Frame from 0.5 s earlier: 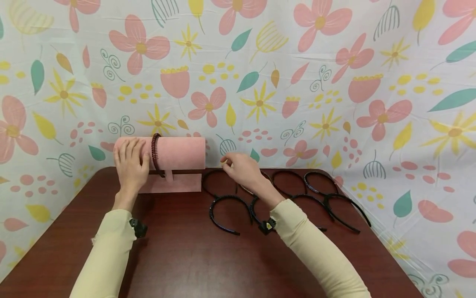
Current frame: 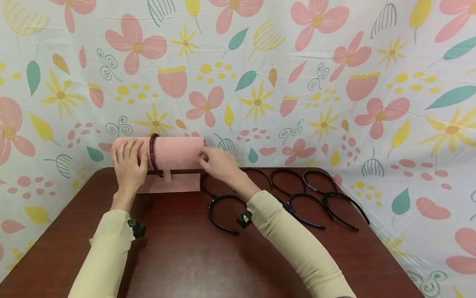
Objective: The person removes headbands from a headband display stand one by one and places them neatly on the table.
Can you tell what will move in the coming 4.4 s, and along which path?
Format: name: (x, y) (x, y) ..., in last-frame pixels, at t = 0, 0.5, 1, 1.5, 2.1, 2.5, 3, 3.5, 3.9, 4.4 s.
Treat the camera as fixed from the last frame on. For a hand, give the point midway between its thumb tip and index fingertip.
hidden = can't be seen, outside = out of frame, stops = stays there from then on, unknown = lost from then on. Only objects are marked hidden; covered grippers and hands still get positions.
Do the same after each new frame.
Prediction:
dark red beaded headband: (153, 153) (157, 154) (160, 154) (157, 153) (162, 149) (180, 147) (195, 147) (204, 146) (224, 150) (240, 172)
right hand: (206, 158) (191, 156) (182, 155) (169, 153) (170, 151) (186, 148) (200, 147) (208, 146) (219, 150) (230, 173)

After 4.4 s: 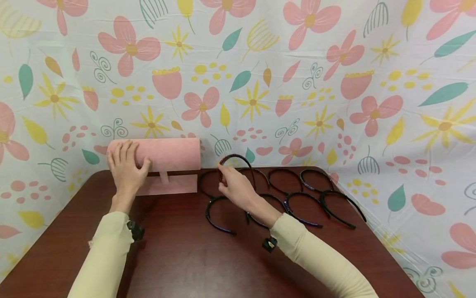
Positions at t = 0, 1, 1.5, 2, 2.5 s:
dark red beaded headband: (237, 172) (259, 226) (262, 246) (261, 248) (257, 252)
right hand: (226, 173) (245, 229) (245, 253) (244, 257) (247, 241)

